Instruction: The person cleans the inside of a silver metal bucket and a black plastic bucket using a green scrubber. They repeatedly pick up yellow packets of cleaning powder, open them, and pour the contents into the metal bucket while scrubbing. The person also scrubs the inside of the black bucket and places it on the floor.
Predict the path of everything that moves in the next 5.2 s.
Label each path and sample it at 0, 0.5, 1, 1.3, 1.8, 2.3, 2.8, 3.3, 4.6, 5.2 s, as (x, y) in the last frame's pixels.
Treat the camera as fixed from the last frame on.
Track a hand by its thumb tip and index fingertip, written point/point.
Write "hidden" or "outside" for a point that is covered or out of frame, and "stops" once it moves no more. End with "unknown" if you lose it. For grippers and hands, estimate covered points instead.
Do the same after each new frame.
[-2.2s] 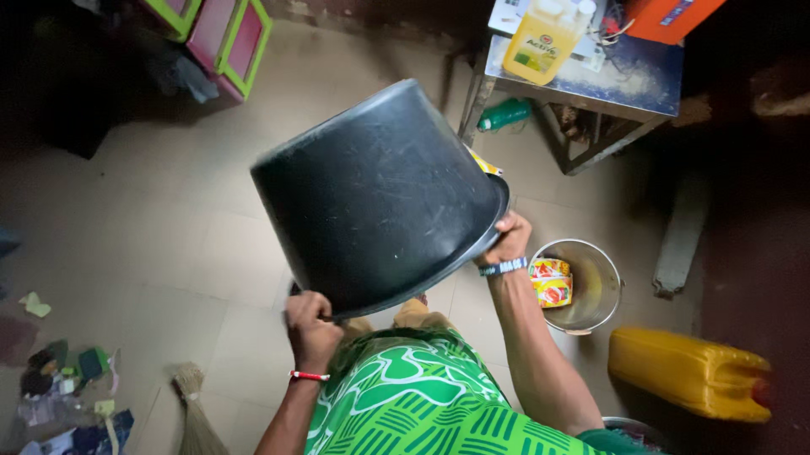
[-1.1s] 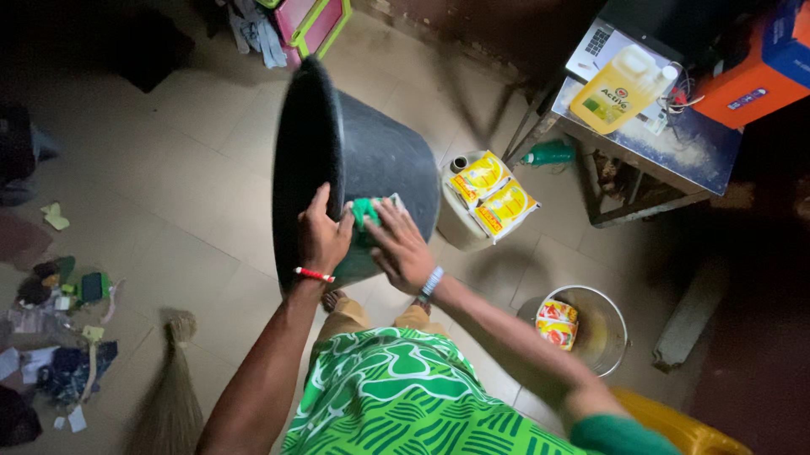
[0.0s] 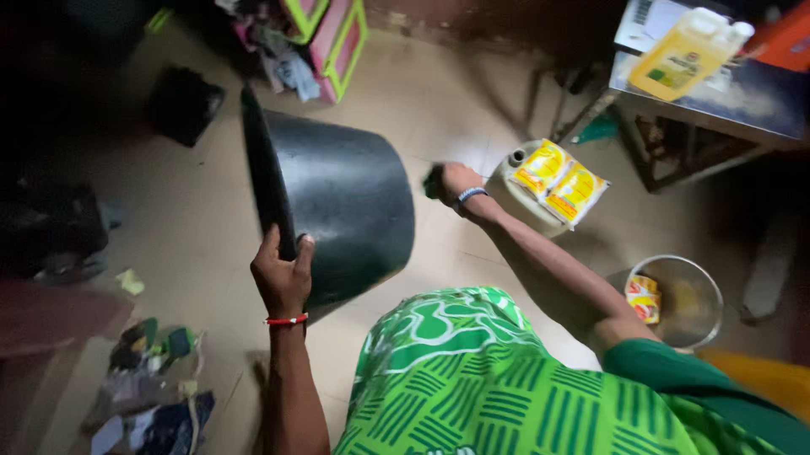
black plastic bucket: (329, 202) (378, 192) (424, 150) (436, 123) (442, 126) (427, 140) (398, 87) stops
green scrubbing cloth: (433, 183) (430, 133) (542, 108) (580, 87) (545, 141) (483, 154) (437, 130) (447, 139) (434, 222) (477, 296)
left hand: (308, 238)/(278, 222) (412, 226)/(405, 193) (385, 199)/(343, 193) (379, 176)/(368, 176) (392, 134)/(366, 130) (385, 111)/(374, 109) (383, 114)/(376, 125) (393, 93)/(396, 94) (431, 216)/(439, 215) (464, 299)/(481, 294)
right hand: (435, 190)/(435, 185) (410, 145)/(420, 123) (519, 122)/(527, 109) (556, 99)/(566, 87) (525, 139)/(537, 153) (485, 139)/(484, 144) (433, 116)/(432, 126) (448, 135)/(446, 138) (453, 233)/(449, 225) (478, 293)/(479, 287)

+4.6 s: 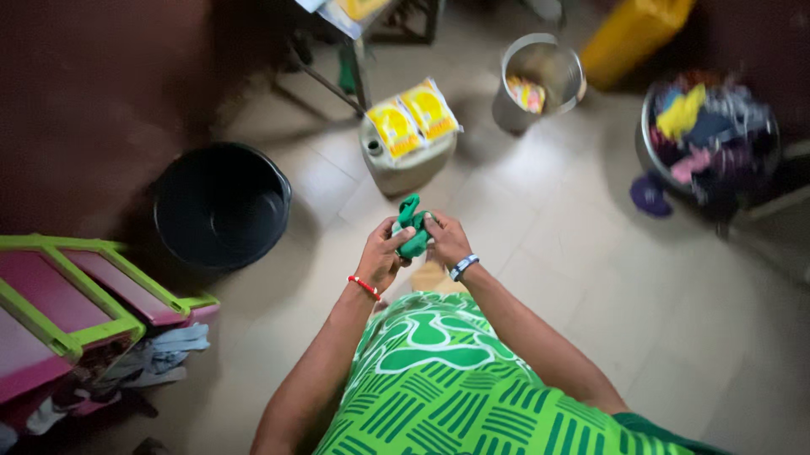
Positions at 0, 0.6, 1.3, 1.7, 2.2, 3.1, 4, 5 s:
green scrubbing cloth: (410, 229) (493, 226) (530, 148) (492, 139) (476, 139) (551, 30) outside outside
yellow powder packet: (429, 110) (429, 110) (429, 110) (429, 110) (450, 106) (491, 24) outside (523, 1)
left hand: (411, 230)/(410, 222) (493, 238)/(491, 221) (507, 140)/(503, 146) (460, 137)/(460, 139) (448, 129)/(429, 121) (465, 2)/(474, 1) outside outside
right hand: (425, 217)/(414, 216) (493, 224)/(485, 220) (531, 134)/(533, 146) (487, 134)/(483, 130) (462, 128)/(471, 119) (542, 26)/(543, 17) outside outside

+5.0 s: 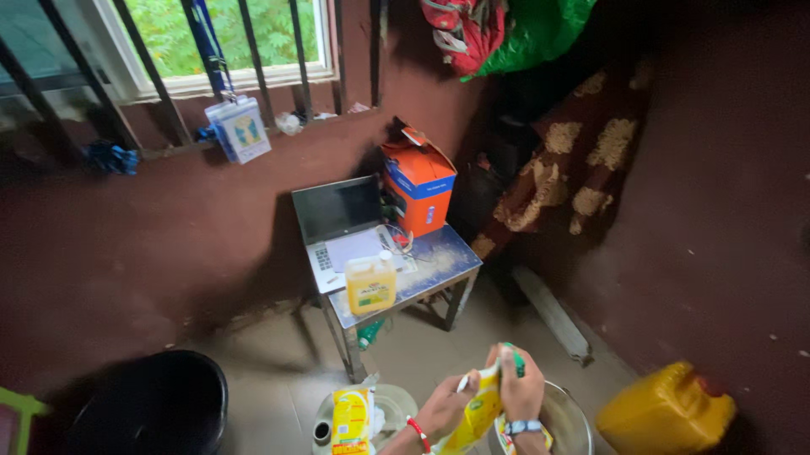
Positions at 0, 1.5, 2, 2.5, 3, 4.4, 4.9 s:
green scrubbing cloth: (514, 361) (504, 357) (520, 364) (529, 373) (507, 376) (522, 367) (528, 338)
yellow powder packet: (478, 407) (507, 408) (515, 435) (506, 433) (494, 428) (506, 446) (494, 410)
left hand: (476, 375)/(493, 388) (483, 344)/(508, 349) (506, 363)/(526, 367) (506, 386)/(515, 409) (464, 421)/(452, 416) (491, 393)/(520, 395) (478, 381)/(488, 381)
right hand: (503, 352)/(500, 349) (505, 358)/(517, 327) (525, 360)/(515, 337) (520, 366)/(518, 366) (489, 372)/(489, 376) (521, 366)/(513, 344) (526, 334)/(528, 329)

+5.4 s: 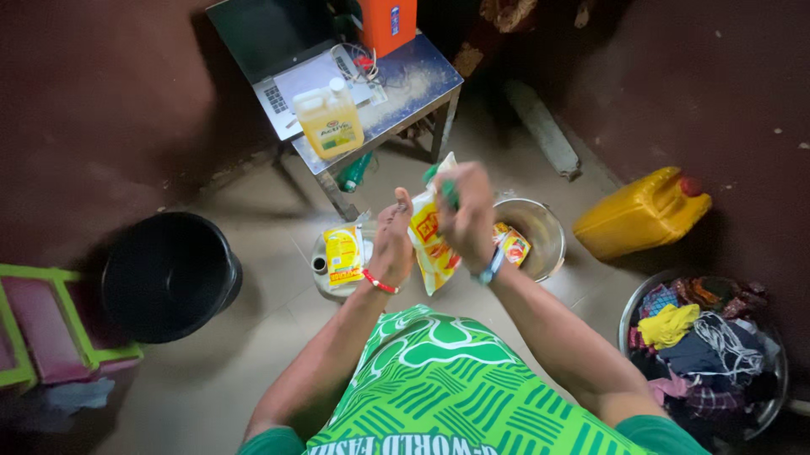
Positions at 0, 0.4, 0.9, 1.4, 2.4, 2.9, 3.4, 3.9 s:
green scrubbing cloth: (444, 187) (467, 186) (535, 151) (554, 175) (478, 176) (491, 179) (500, 169) (539, 180)
yellow powder packet: (433, 230) (428, 231) (462, 186) (477, 192) (445, 213) (440, 226) (454, 233) (437, 232)
left hand: (399, 190)/(431, 205) (394, 185)/(434, 196) (376, 184)/(396, 184) (417, 192)/(439, 192) (419, 207)/(434, 210) (411, 215)/(428, 215) (406, 222)/(422, 211) (391, 197)/(401, 211)
right hand: (438, 189)/(440, 182) (452, 188)/(451, 182) (519, 141)/(512, 162) (557, 163)/(532, 159) (478, 180)/(479, 158) (482, 176)/(489, 161) (499, 159)/(488, 151) (553, 155)/(533, 153)

